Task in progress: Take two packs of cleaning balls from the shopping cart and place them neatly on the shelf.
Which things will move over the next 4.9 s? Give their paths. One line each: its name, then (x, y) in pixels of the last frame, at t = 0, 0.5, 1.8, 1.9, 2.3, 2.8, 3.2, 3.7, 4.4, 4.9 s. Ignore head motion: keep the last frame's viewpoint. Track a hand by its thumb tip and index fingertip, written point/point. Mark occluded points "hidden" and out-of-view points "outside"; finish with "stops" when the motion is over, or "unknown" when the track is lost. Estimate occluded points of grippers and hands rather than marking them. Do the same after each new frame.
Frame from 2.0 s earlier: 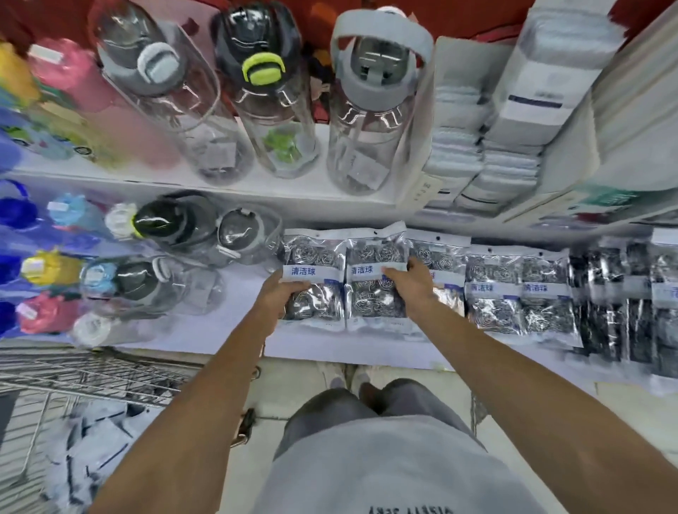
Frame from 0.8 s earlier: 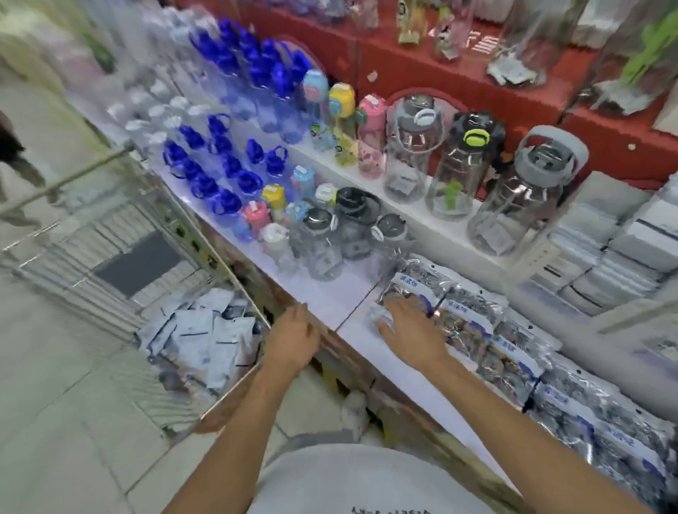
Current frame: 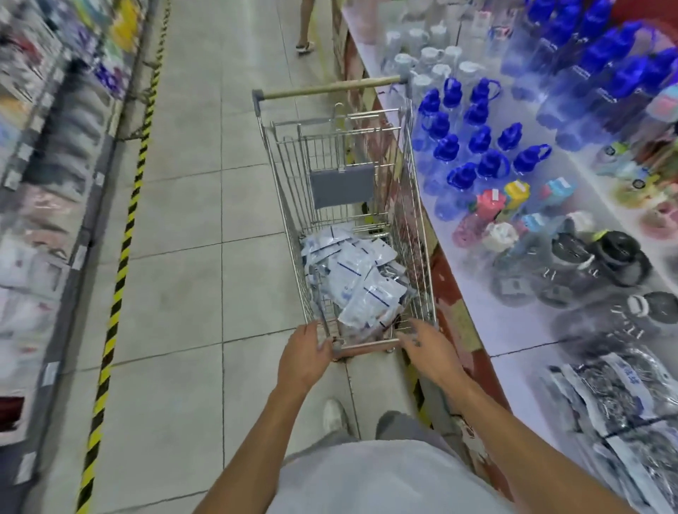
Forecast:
silver pack of steel cleaning balls: (347, 271) (347, 271) (345, 266) (343, 257) (339, 253) (356, 251) (414, 324) outside outside outside
silver pack of steel cleaning balls: (371, 298) (371, 298) (373, 295) (371, 295) (378, 261) (418, 293) (488, 411) outside outside outside
left hand: (328, 338)/(316, 322) (342, 298)/(335, 294) (348, 280)/(335, 266) (346, 274)/(337, 263) (339, 260)/(341, 257) (356, 259)/(359, 265) (405, 333)/(409, 321) outside outside outside
right hand: (398, 333)/(407, 327) (380, 284)/(388, 290) (366, 289)/(382, 294) (368, 286)/(379, 288) (379, 244)/(385, 262) (415, 285)/(419, 287) (496, 411)/(502, 417) outside outside outside

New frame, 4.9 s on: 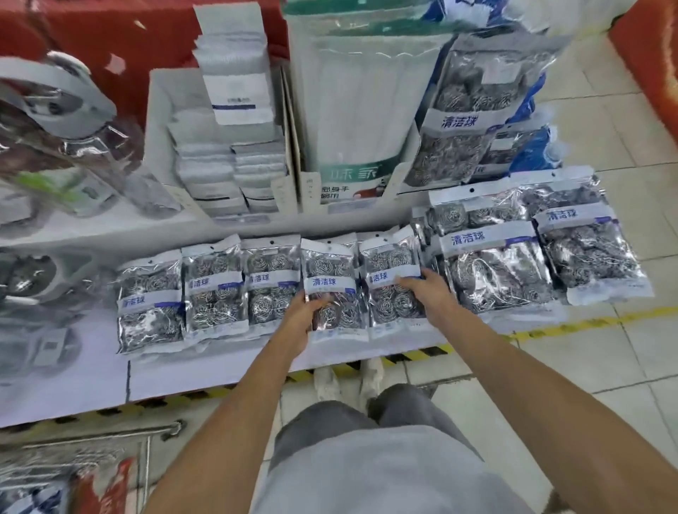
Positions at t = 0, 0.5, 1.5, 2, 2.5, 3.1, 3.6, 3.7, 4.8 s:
silver pack of steel cleaning balls: (332, 288) (334, 271) stops
silver pack of steel cleaning balls: (393, 281) (389, 266) (393, 259) stops
left hand: (334, 294)/(312, 288) (328, 279)/(314, 280) (308, 310)/(296, 300) (220, 484)/(200, 481) outside outside outside outside outside
right hand: (396, 279)/(405, 272) (396, 264)/(410, 259) (371, 285)/(373, 274) (271, 394)/(255, 365) outside outside outside outside outside/(23, 495)

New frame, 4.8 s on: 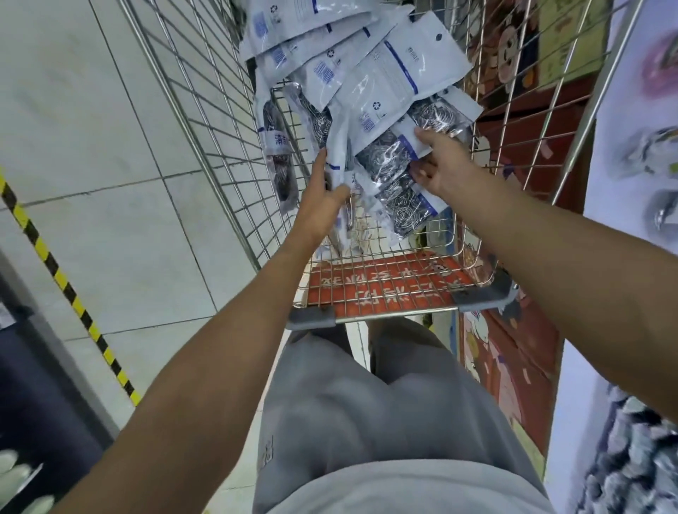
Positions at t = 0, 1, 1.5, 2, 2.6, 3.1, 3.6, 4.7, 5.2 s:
silver pack of steel cleaning balls: (338, 175) (390, 289) (506, 452) outside outside outside outside outside outside
silver pack of steel cleaning balls: (390, 155) (536, 275) (620, 510) outside outside outside outside outside outside
left hand: (347, 188)/(324, 150) (383, 309)/(388, 303) (494, 503)/(485, 441) outside outside outside outside outside outside
right hand: (409, 134)/(419, 140) (580, 267)/(552, 267) outside/(634, 485) outside outside outside outside outside outside

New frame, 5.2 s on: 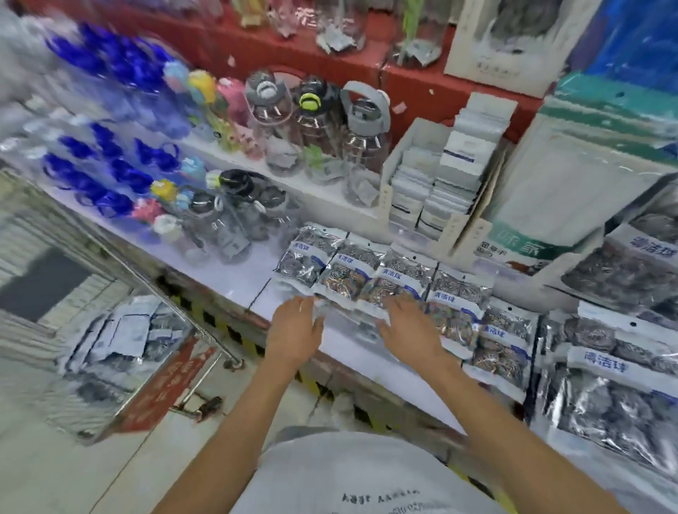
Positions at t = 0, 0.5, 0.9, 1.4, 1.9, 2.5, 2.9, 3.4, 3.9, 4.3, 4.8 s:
silver pack of steel cleaning balls: (132, 329) (132, 329) (132, 329) (132, 329) (132, 329) (130, 310) (104, 317) (55, 337) (120, 350) (189, 368) (254, 331)
silver pack of steel cleaning balls: hidden hidden (168, 333) (168, 333) (168, 333) (158, 335) (145, 338) (106, 336) (161, 378) (247, 423) (318, 357)
left hand: (319, 314)/(308, 297) (169, 419)/(159, 417) (78, 426)/(76, 421) (79, 370)/(72, 371) (126, 335)/(117, 334) (132, 333)/(116, 322) (101, 333)/(101, 323) (39, 342)/(48, 346) (90, 357)/(107, 343) (176, 377)/(183, 353) (242, 336)/(249, 319)
right hand: (378, 318)/(384, 298) (243, 370)/(248, 348) (145, 369)/(157, 353) (112, 336)/(130, 333) (157, 331)/(171, 333) (169, 337)/(182, 333) (144, 334)/(154, 332) (115, 330)/(117, 335) (167, 371)/(187, 370) (263, 409)/(278, 414) (321, 350)/(336, 352)

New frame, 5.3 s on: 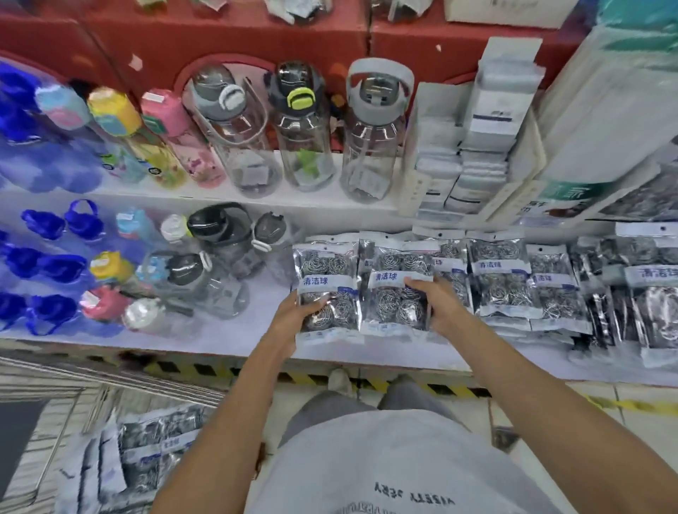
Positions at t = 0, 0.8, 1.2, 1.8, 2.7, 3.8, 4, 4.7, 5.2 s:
silver pack of steel cleaning balls: (327, 288) (332, 268) stops
silver pack of steel cleaning balls: (397, 286) (387, 268) stops
silver pack of steel cleaning balls: hidden hidden hidden hidden (144, 511) (144, 511) (147, 510) (151, 507) (127, 512)
silver pack of steel cleaning balls: (184, 441) (184, 441) (184, 441) (184, 441) (184, 441) (184, 441) (184, 441) (172, 437) (139, 441)
left hand: (330, 302)/(323, 290) (330, 267)/(312, 265) (323, 272)/(311, 269) (262, 382)/(244, 377) outside outside outside outside outside
right hand: (400, 282)/(412, 278) (391, 255)/(416, 251) (398, 266)/(409, 260) (321, 339)/(316, 309) outside (175, 455)/(197, 440) (181, 447)/(199, 436) (165, 445)/(178, 440) (123, 442)/(135, 433)

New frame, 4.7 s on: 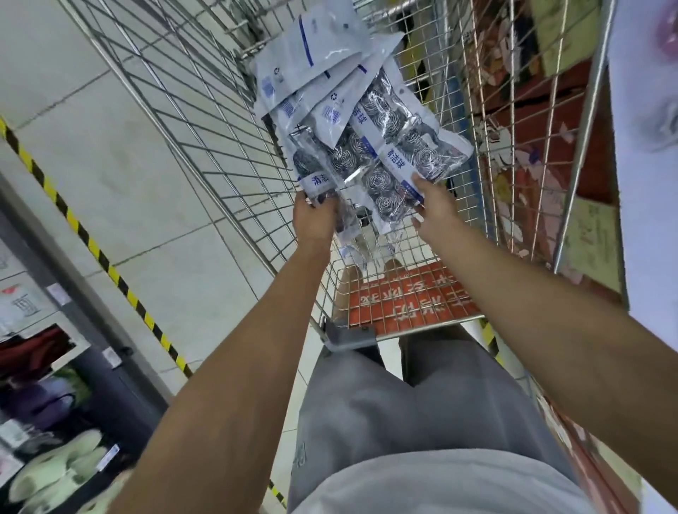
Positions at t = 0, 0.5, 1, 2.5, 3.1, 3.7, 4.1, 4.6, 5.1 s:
silver pack of steel cleaning balls: (318, 182) (346, 209) (425, 283) outside outside outside outside outside outside
silver pack of steel cleaning balls: (408, 170) (468, 197) (629, 372) outside outside outside outside outside outside
left hand: (332, 202)/(322, 193) (342, 265)/(342, 227) (498, 512)/(421, 313) outside outside outside outside outside outside
right hand: (409, 179)/(412, 185) (492, 199)/(490, 192) outside outside outside outside outside outside outside

